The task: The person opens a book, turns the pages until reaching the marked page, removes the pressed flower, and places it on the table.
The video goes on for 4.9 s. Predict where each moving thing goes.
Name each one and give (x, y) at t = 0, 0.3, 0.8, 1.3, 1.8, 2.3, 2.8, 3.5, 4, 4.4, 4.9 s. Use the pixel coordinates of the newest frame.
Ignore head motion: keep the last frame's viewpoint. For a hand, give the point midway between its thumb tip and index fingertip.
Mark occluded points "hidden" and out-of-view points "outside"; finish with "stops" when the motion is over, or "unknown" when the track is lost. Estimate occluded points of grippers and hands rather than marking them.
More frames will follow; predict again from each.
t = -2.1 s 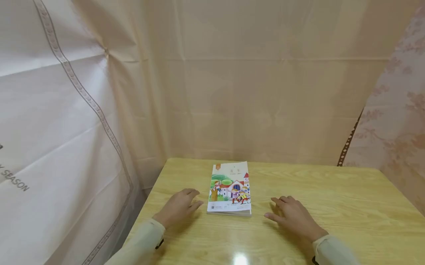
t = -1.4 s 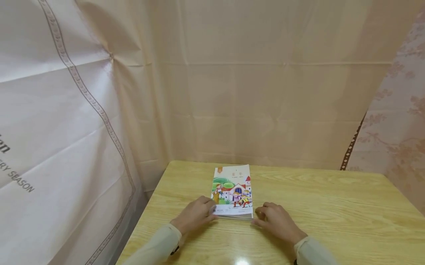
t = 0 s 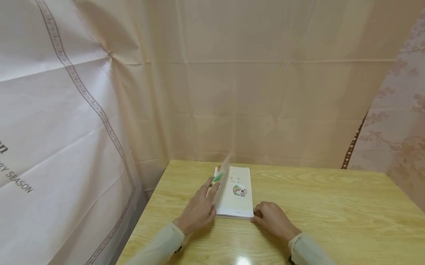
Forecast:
illustrated paperback book: (232, 191) (221, 191) (216, 190) stops
left hand: (217, 194) (209, 197) (215, 209) (216, 208) (218, 211) (224, 209) (214, 190) (214, 209) (221, 212) (224, 212) (216, 192)
right hand: (253, 217) (253, 217) (252, 214) (249, 215) (250, 211) (248, 201) (247, 214) (248, 211) (249, 210) (249, 209) (247, 203)

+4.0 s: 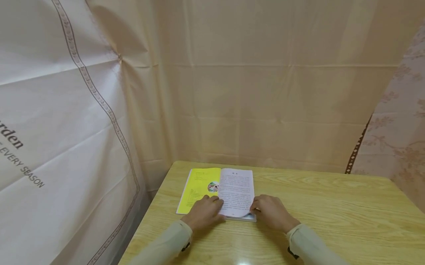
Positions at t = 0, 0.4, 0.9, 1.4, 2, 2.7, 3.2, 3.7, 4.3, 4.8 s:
left hand: (224, 213) (227, 214) (219, 193) (216, 198) (214, 210) (227, 211) (219, 190) (217, 192) (217, 205) (223, 211)

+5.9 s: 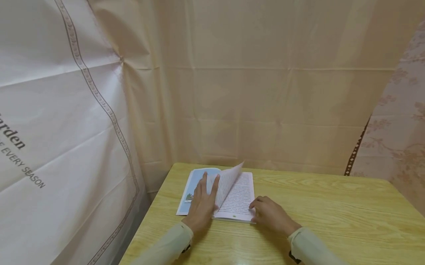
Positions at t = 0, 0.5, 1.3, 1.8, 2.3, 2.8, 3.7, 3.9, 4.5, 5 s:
left hand: (220, 191) (217, 203) (221, 210) (225, 216) (223, 200) (219, 197) (215, 211) (217, 213) (226, 213) (218, 191)
right hand: (252, 214) (251, 218) (253, 214) (252, 210) (252, 203) (251, 218) (252, 218) (252, 216) (252, 211) (251, 211)

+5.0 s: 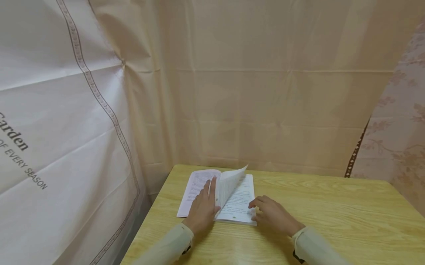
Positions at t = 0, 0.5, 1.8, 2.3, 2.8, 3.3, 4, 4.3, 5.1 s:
left hand: (219, 192) (218, 200) (226, 213) (225, 213) (216, 200) (219, 206) (225, 213) (228, 214) (220, 199)

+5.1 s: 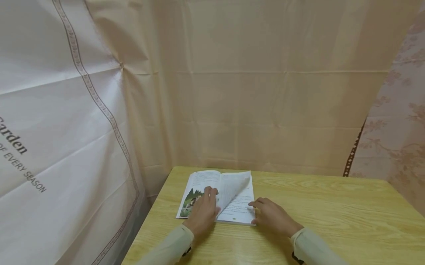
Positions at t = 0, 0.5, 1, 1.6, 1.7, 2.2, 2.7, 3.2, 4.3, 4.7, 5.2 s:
left hand: (219, 200) (217, 204) (218, 211) (225, 216) (225, 216) (223, 209) (220, 197) (220, 197) (222, 212) (225, 215) (226, 211)
right hand: (251, 213) (251, 220) (252, 216) (252, 217) (252, 216) (251, 202) (250, 219) (250, 221) (252, 217) (251, 216) (249, 208)

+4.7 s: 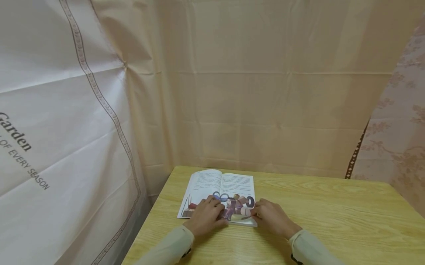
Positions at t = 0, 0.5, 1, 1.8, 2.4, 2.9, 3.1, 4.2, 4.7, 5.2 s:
left hand: (227, 215) (227, 211) (223, 195) (217, 211) (224, 216) (225, 215) (223, 212) (217, 209) (221, 213) (225, 216)

